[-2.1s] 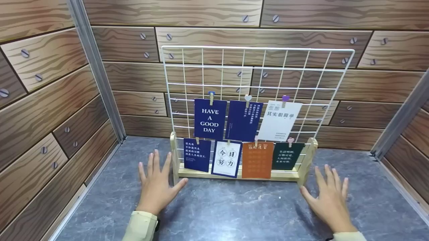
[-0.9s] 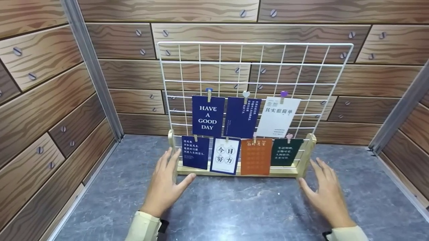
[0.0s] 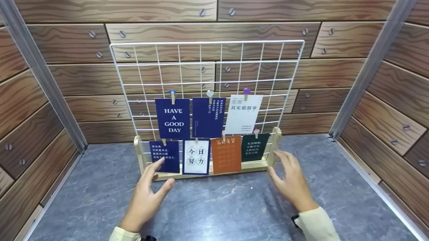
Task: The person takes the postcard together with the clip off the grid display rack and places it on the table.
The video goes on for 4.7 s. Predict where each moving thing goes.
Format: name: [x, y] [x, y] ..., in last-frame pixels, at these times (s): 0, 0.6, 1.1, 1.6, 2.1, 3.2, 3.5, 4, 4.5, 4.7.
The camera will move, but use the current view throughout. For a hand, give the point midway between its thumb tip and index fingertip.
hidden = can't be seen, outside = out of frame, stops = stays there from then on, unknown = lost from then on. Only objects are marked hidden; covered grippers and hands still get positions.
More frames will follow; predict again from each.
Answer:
left hand: [178, 170] [190, 166] [209, 164] [221, 157] [226, 150] [238, 130] stops
right hand: [276, 162] [276, 158] [275, 153] [271, 146] [266, 139] [261, 106] [260, 103] [256, 98] [250, 95] [249, 94]

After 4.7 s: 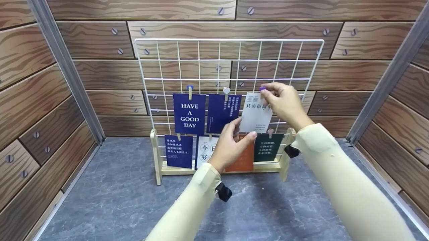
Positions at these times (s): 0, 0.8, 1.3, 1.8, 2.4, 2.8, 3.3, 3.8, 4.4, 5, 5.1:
white postcard with gray Chinese text: [257, 113] [258, 113] [258, 114] [258, 114] [258, 113] [255, 112] [249, 117] [240, 129] [228, 146] [207, 158] [203, 159]
wooden clip with purple heart: [262, 91] [262, 92] [261, 92] [260, 93] [261, 93] [260, 92] [255, 98] [249, 112] [250, 126] [270, 143] [271, 146]
left hand: [253, 128] [249, 125] [251, 121] [251, 120] [251, 119] [249, 119] [242, 125] [233, 138] [221, 155] [201, 166] [198, 167]
right hand: [265, 94] [265, 94] [264, 94] [264, 94] [265, 95] [265, 94] [261, 99] [257, 113] [259, 126] [276, 143] [278, 146]

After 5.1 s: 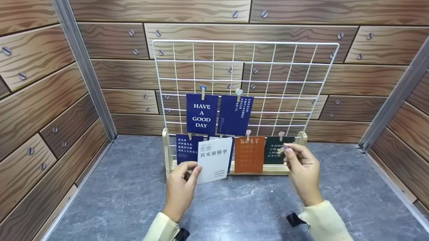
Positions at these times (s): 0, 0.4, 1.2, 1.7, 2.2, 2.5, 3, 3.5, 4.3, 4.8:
white postcard with gray Chinese text: [213, 161] [204, 159] [193, 164] [190, 169] [186, 170] [185, 176] [182, 188] [180, 198] [181, 203] [183, 204]
wooden clip with purple heart: [282, 150] [288, 157] [297, 162] [298, 163] [297, 164] [295, 166] [283, 175] [282, 184] [288, 190] [288, 194]
left hand: [207, 168] [198, 168] [186, 171] [184, 176] [181, 172] [181, 171] [182, 177] [179, 189] [178, 200] [179, 203]
right hand: [289, 150] [295, 156] [303, 162] [304, 163] [302, 164] [298, 166] [286, 178] [286, 184] [291, 192] [291, 196]

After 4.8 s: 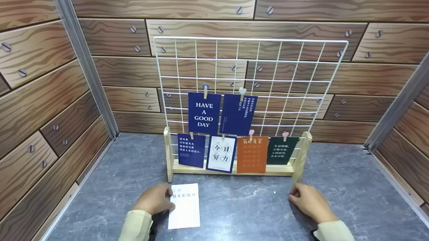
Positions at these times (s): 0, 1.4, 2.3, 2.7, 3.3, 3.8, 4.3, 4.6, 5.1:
white postcard with gray Chinese text: [184, 206] [191, 220] stops
left hand: [181, 202] [189, 187] [210, 161] [214, 151] [221, 143] [225, 139] [228, 135] [230, 133] [233, 129]
right hand: [294, 197] [297, 192] [289, 170] [282, 158] [275, 148] [270, 140] [264, 137] [262, 132] [260, 121]

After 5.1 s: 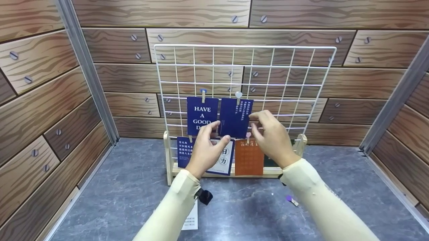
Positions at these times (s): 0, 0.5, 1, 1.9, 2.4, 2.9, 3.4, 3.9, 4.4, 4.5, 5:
navy postcard with vertical Chinese text: [235, 118] [235, 118] [233, 119] [236, 120] [237, 119] [234, 119] [233, 118] [232, 117] [231, 123] [232, 125] [231, 134]
wooden clip with white heart: [239, 97] [239, 97] [237, 99] [238, 99] [237, 98] [237, 99] [237, 99] [239, 98] [239, 105] [239, 107] [241, 117]
left hand: [230, 132] [231, 130] [228, 129] [229, 126] [231, 125] [228, 123] [227, 123] [227, 123] [226, 128] [225, 130] [226, 140]
right hand: [256, 124] [252, 106] [241, 95] [240, 97] [240, 97] [240, 99] [241, 99] [243, 98] [245, 105] [244, 107] [246, 118]

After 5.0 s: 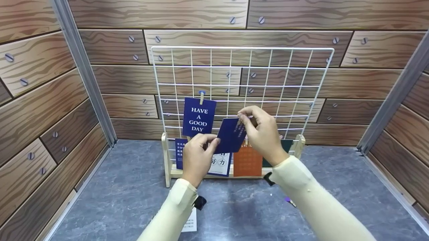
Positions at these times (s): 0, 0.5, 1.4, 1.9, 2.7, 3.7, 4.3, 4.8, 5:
navy postcard with vertical Chinese text: [231, 135] [230, 146] [208, 155] [195, 158] [187, 157] [193, 164] [201, 185] [200, 196] [200, 201]
wooden clip with white heart: [240, 118] [243, 126] [267, 144] [281, 156] [287, 163] [287, 167] [283, 174] [282, 181] [285, 183]
left hand: [225, 141] [224, 151] [202, 162] [190, 166] [182, 166] [186, 173] [194, 190] [194, 198] [192, 201]
right hand: [245, 119] [249, 128] [274, 146] [284, 156] [292, 165] [290, 169] [285, 175] [286, 182] [288, 184]

